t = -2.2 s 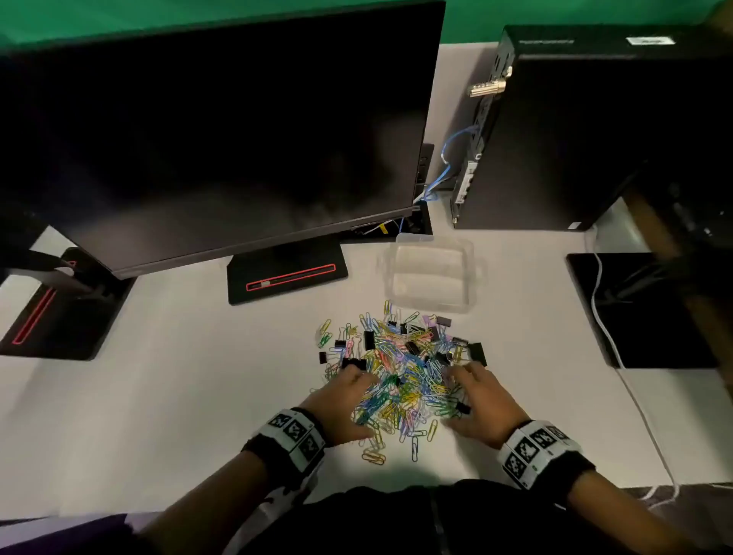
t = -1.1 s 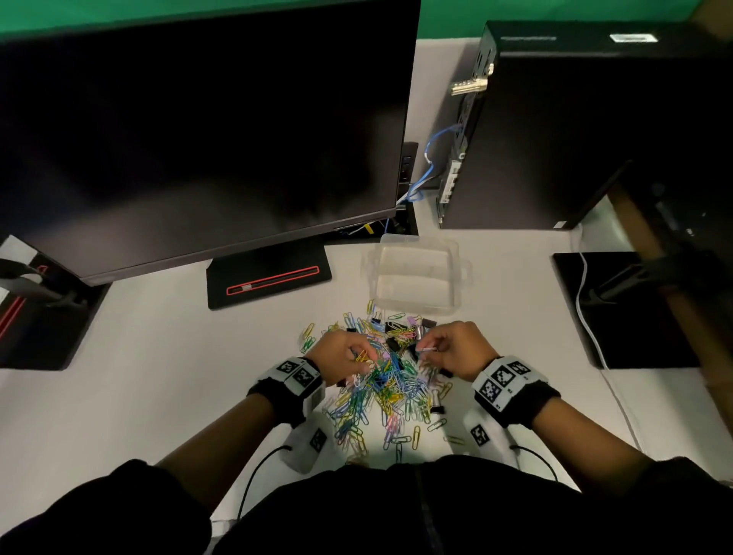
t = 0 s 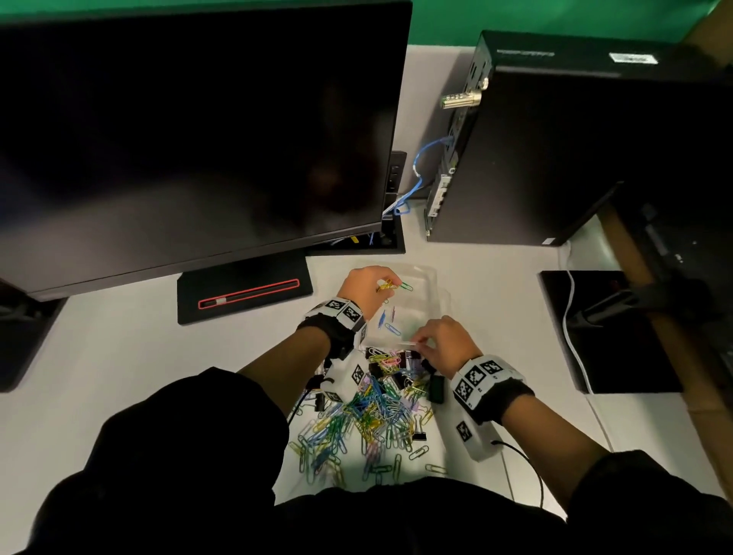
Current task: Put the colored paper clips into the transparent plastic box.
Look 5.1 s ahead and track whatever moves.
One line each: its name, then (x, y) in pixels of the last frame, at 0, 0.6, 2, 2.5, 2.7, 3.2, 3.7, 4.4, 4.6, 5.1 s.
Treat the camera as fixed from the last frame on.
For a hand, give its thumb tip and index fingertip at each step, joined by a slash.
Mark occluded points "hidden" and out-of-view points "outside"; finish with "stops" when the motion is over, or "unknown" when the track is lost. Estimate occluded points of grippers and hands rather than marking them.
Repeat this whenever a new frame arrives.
left hand: (390, 290)/(398, 286) (367, 325)/(384, 324) (334, 407)/(346, 404) (350, 342)/(359, 339) (367, 315)/(374, 310) (378, 304)/(382, 306) (333, 407)/(339, 386) (362, 461)/(360, 393) (367, 439)/(366, 406) (342, 404)/(347, 404)
right hand: (418, 342)/(411, 340) (426, 371)/(417, 352) (403, 402)/(401, 391) (410, 325)/(409, 319) (423, 325)/(403, 315) (467, 368)/(452, 363) (427, 452)/(430, 407) (376, 452)/(381, 414) (382, 437)/(379, 418) (410, 393)/(405, 384)

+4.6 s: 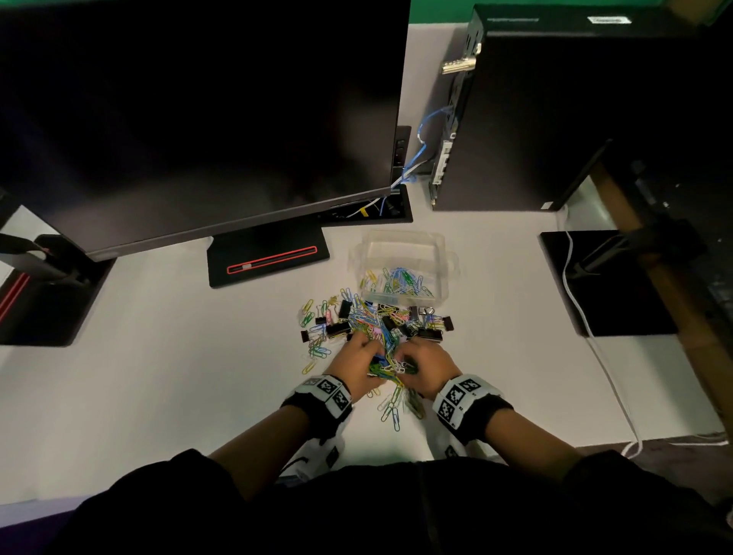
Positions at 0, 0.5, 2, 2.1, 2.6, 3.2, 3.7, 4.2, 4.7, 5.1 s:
colored paper clips: (388, 355) (385, 356) (394, 358) (399, 358) (401, 362) (383, 352) (375, 363) (372, 369) (375, 373) (379, 369)
left hand: (385, 379)/(382, 352) (361, 350)/(365, 351) (381, 279)/(384, 283) (386, 277)/(389, 282) (375, 272)/(388, 269) (349, 330)/(349, 302) (316, 330)/(329, 315) (335, 339)/(342, 306) (330, 331)/(333, 310) (295, 321)/(299, 299)
right hand: (398, 377)/(395, 362) (422, 336)/(418, 329) (410, 335)/(407, 326) (418, 321)/(416, 313) (427, 273)/(417, 267) (406, 297)/(394, 297) (380, 351)/(364, 328) (361, 341)/(349, 305) (369, 336)/(362, 332) (365, 320)/(362, 315)

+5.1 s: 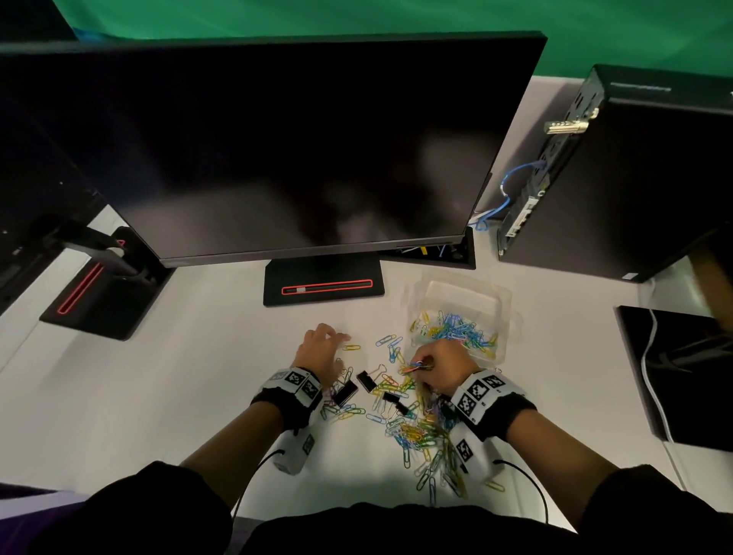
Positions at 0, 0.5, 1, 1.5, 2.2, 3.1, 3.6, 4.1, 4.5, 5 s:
colored paper clips: (421, 429) (426, 424) (428, 423) (423, 431) (423, 431) (446, 450) stops
left hand: (341, 356)/(347, 333) (350, 349)/(351, 340) (349, 347)/(353, 343) (352, 346)/(365, 344) (381, 384)/(391, 368) (438, 413)/(436, 385) (437, 397)/(434, 390) (417, 362)/(415, 341) (416, 355)/(410, 320) (416, 358)/(407, 326)
right hand: (414, 372)/(411, 365) (426, 345)/(427, 338) (465, 337)/(459, 327) (411, 346)/(394, 341) (418, 393)/(395, 372) (467, 360)/(463, 354) (479, 332)/(464, 322) (446, 383)/(445, 348) (445, 378)/(436, 349) (494, 354)/(496, 358)

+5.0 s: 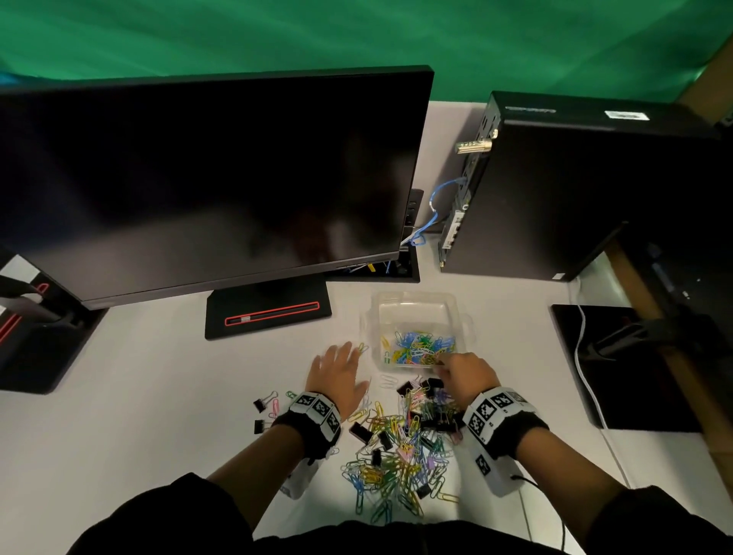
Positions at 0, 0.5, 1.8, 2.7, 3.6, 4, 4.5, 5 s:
left hand: (365, 376)/(355, 344) (369, 359)/(358, 336) (381, 394)/(373, 375) (368, 400)/(364, 387) (360, 404)/(358, 397) (381, 372)/(382, 368) (400, 332)/(410, 325) (334, 410)/(337, 386)
right hand: (438, 364)/(442, 367) (440, 371)/(444, 377) (427, 381)/(420, 371) (376, 420)/(367, 378) (404, 393)/(400, 386) (442, 348)/(438, 341) (431, 361)/(422, 358) (391, 430)/(368, 378)

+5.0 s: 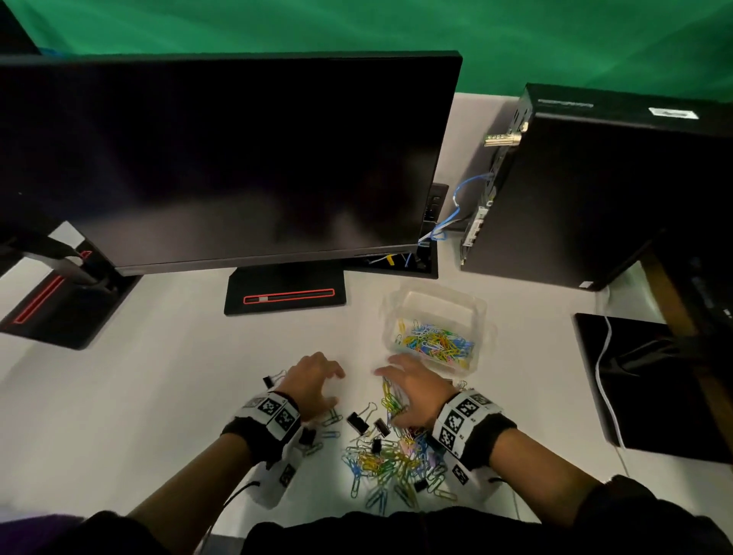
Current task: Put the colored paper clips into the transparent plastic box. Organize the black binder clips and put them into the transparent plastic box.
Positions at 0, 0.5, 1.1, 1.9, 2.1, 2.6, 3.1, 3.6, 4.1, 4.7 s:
left hand: (339, 394)/(345, 372) (335, 439)/(339, 394) (326, 408)/(327, 403) (319, 402)/(318, 404) (303, 392)/(298, 393) (257, 396)/(248, 399) (264, 427)/(273, 394) (288, 421)/(286, 392) (276, 414)/(277, 401) (273, 408)/(285, 401)
right hand: (393, 421)/(376, 368) (392, 425)/(376, 402) (394, 403)/(388, 398) (412, 378)/(404, 366) (393, 406)/(380, 384) (392, 418)/(380, 406) (318, 398)/(308, 381) (300, 401)/(283, 388) (286, 417)/(282, 399) (330, 395)/(326, 390)

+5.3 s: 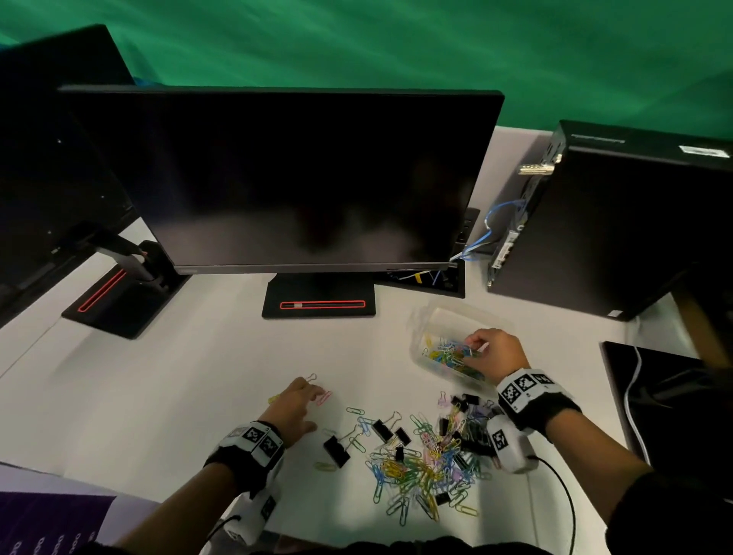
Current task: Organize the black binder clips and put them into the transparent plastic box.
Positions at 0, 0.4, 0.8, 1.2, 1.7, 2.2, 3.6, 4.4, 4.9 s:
left hand: (319, 422)/(325, 387) (331, 406)/(335, 389) (333, 398)/(326, 395) (341, 420)/(334, 413) (342, 425)/(337, 415) (354, 427)/(347, 415) (403, 374)/(398, 372) (439, 340)/(447, 324) (404, 361)/(416, 362)
right hand: (468, 361)/(467, 348) (379, 409)/(368, 393) (361, 431)/(354, 405) (368, 417)/(367, 414) (425, 368)/(421, 367) (432, 392)/(430, 385) (432, 429)/(430, 421) (479, 342)/(473, 332) (457, 376)/(442, 374)

